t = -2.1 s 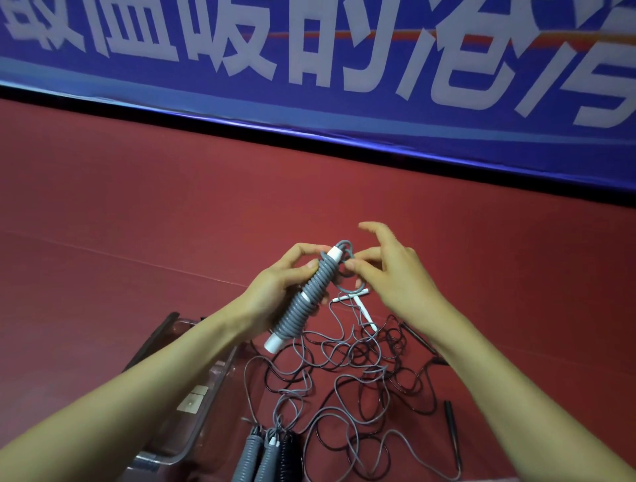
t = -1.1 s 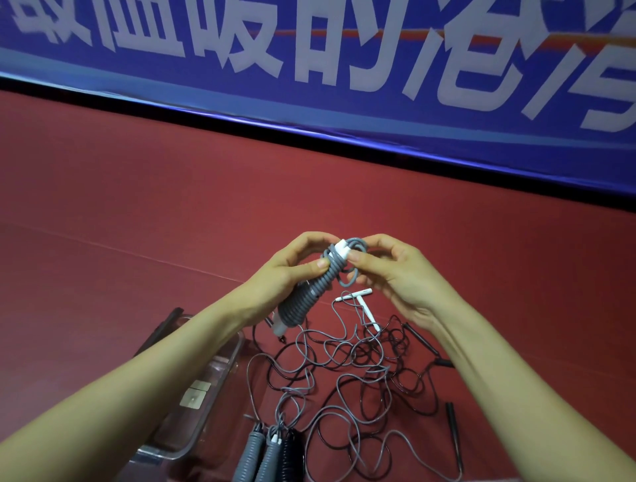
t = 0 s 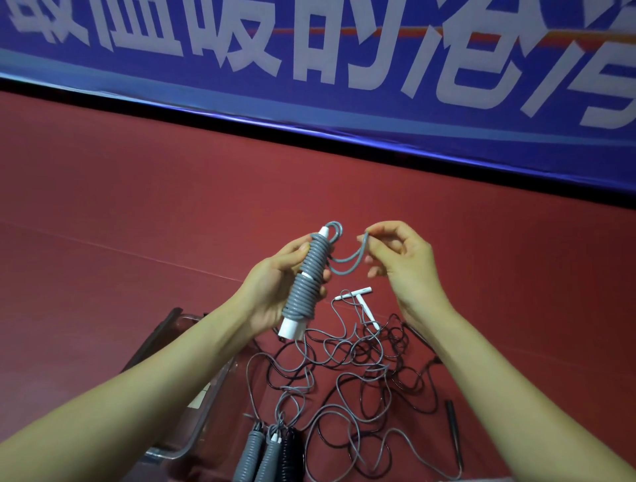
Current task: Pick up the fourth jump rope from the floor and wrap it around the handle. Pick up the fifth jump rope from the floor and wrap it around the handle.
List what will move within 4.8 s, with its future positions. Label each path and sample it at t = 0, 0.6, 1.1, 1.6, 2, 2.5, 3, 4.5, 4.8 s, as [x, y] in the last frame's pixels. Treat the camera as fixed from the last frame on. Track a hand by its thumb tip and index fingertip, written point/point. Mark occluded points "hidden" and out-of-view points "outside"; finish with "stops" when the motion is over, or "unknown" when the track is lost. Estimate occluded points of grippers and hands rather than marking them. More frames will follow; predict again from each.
coiled grey jump rope with white handles: [307, 279] [310, 280] [316, 286] [308, 305] [308, 299] [318, 277] [316, 305] [316, 413] [310, 458]
left hand: [316, 248]/[329, 236] [325, 252]/[322, 239] [328, 260]/[326, 239] [322, 281]/[339, 255] [327, 276]/[334, 255] [332, 269]/[336, 249] [336, 280]/[337, 270] [304, 404]/[312, 376] [283, 456]/[287, 438]
right hand: [363, 240]/[367, 233] [346, 244]/[331, 231] [345, 246]/[342, 242] [351, 268]/[331, 252] [343, 258]/[342, 256] [350, 229]/[344, 249] [364, 234]/[363, 235] [313, 418]/[317, 368] [301, 467]/[316, 418]

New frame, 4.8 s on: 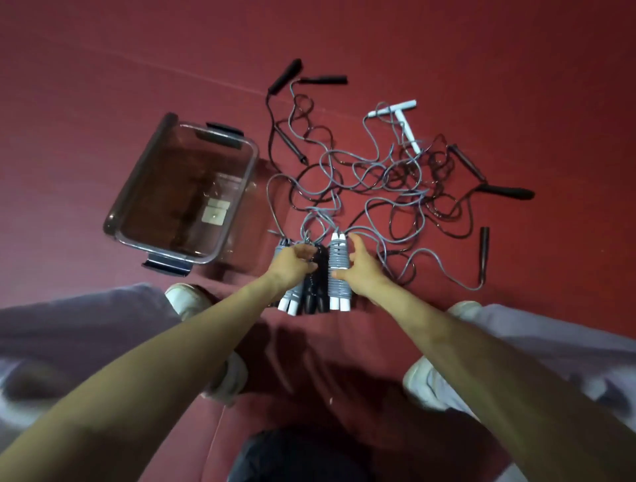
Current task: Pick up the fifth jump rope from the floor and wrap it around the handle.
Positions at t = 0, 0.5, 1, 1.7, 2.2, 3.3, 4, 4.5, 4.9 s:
coiled grey jump rope with white handles: [339, 270] [334, 277] [329, 289] stops
loose grey jump rope with white handles: [399, 123] [399, 123] [399, 123] [399, 123] [399, 123] [373, 114] [389, 108] [365, 142] [357, 158]
left hand: [313, 268]/[315, 253] [314, 291]/[305, 259] [309, 298]/[298, 264] [307, 220]/[307, 203] [308, 193]/[314, 191] [377, 115]/[380, 116] [381, 177]/[398, 159] [350, 144]/[369, 116] [389, 128]/[383, 124]
right hand: [331, 277]/[346, 238] [329, 281]/[338, 261] [325, 292]/[338, 271] [333, 221]/[337, 191] [342, 187]/[339, 175] [457, 76]/[454, 75] outside outside outside

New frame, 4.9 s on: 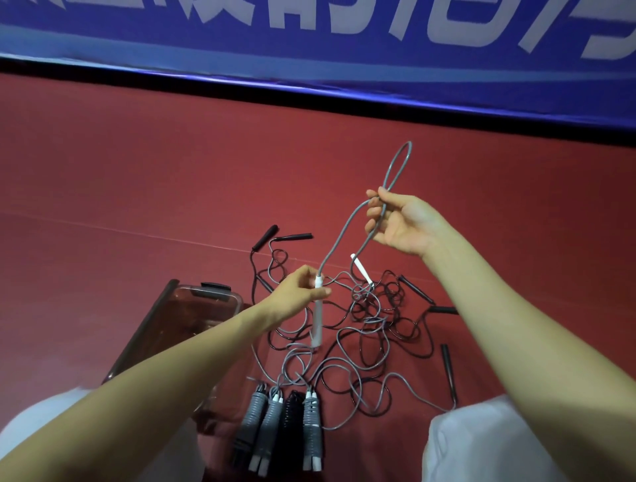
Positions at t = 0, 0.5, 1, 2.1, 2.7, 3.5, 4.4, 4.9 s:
loose grey jump rope with white handles: [319, 300] [324, 280] [286, 244] [310, 228] [324, 266] [276, 267] [317, 264] [317, 254]
left hand: [330, 288]/[326, 286] [347, 265]/[344, 279] [297, 200]/[300, 210] [326, 195]/[327, 195] [348, 263]/[340, 272] [290, 230]/[288, 239] [328, 269]/[331, 263] [331, 248]/[324, 251]
right hand: [373, 192]/[364, 195] [374, 199]/[361, 201] [344, 278]/[349, 292] [343, 264]/[343, 272] [341, 216]/[340, 224] [369, 264]/[368, 259] [334, 239]/[340, 245] [362, 206]/[368, 216]

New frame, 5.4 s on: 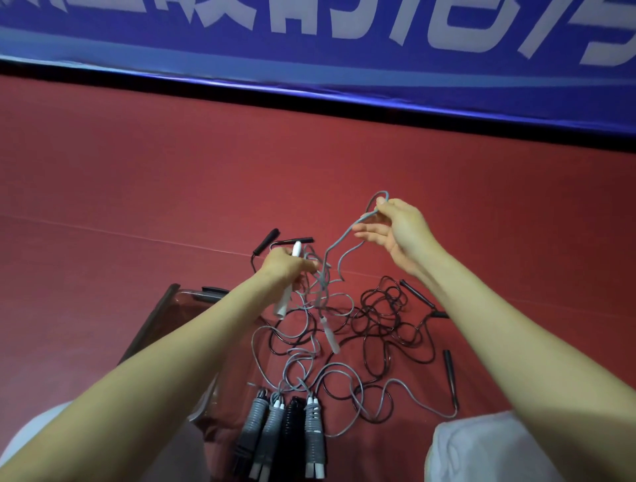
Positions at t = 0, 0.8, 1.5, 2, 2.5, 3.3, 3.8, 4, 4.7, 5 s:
loose grey jump rope with white handles: [293, 275] [306, 273] [320, 258] [299, 240] [334, 268] [305, 249] [332, 277] [336, 271] [295, 232] [330, 282]
left hand: [315, 269]/[307, 266] [336, 251]/[320, 243] [343, 247]/[340, 254] [324, 210]/[325, 210] [357, 274]/[351, 275] [341, 219]/[330, 229] [366, 272]/[363, 257] [361, 262]/[356, 266] [317, 195]/[314, 197] [342, 298]/[351, 287]
right hand: [376, 200]/[378, 210] [380, 186]/[377, 189] [400, 175]/[374, 182] [347, 248]/[345, 250] [387, 196]/[381, 196] [331, 249]/[333, 257] [398, 187]/[392, 186] [391, 185]/[388, 184] [342, 276]/[341, 286] [363, 213]/[353, 222]

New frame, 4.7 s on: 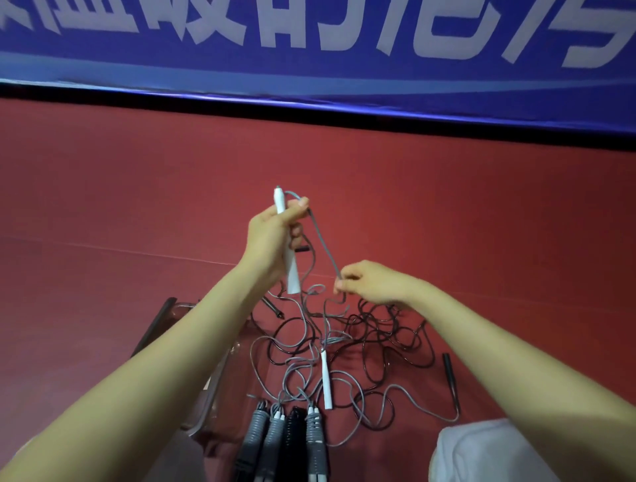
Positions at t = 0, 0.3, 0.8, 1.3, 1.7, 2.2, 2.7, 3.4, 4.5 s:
loose grey jump rope with white handles: [287, 241] [324, 290] [299, 259] [321, 290] [311, 265] [317, 288] [317, 262] [331, 254] [328, 248]
left hand: [307, 205]/[303, 207] [335, 305]/[344, 294] [330, 227]/[324, 230] [342, 298]/[341, 294] [340, 224]/[339, 235] [333, 285]/[345, 274] [325, 230]/[326, 229] [315, 230]/[317, 226] [301, 225]/[300, 223]
right hand: [335, 283]/[335, 293] [352, 221]/[343, 230] [333, 275]/[320, 268] [360, 209]/[352, 211] [349, 248]/[330, 243] [358, 219]/[349, 212] [340, 277]/[330, 271] [328, 237]/[322, 246] [325, 255]/[322, 258]

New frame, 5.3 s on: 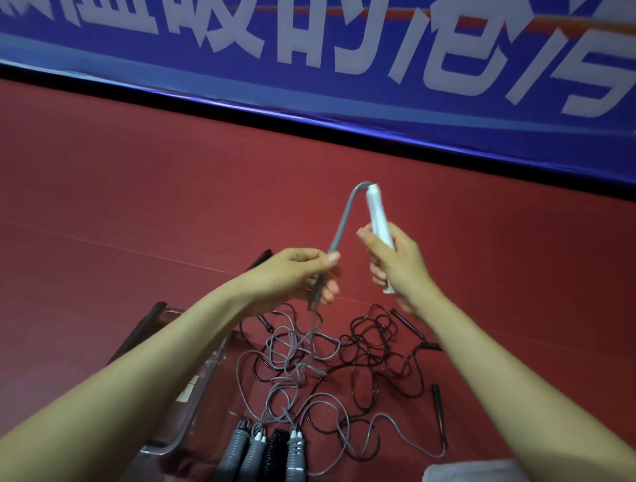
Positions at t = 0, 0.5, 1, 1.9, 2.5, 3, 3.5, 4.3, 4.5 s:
loose grey jump rope with white handles: [378, 229] [402, 226] [353, 242] [343, 262] [316, 249] [315, 251] [318, 245] [335, 240] [292, 305]
left hand: [340, 255]/[341, 275] [373, 290]/[378, 311] [329, 230]/[329, 230] [336, 250]/[336, 244] [323, 225]/[325, 226] [314, 225]/[322, 228] [318, 219]/[325, 221] [328, 291]/[297, 304] [293, 300]/[279, 311]
right hand: [357, 232]/[365, 237] [397, 198]/[381, 205] [327, 254]/[335, 246] [316, 278]/[318, 269] [305, 274]/[304, 280] [307, 280]/[296, 277] [304, 276]/[315, 283] [329, 281]/[327, 275] [308, 357]/[310, 339]

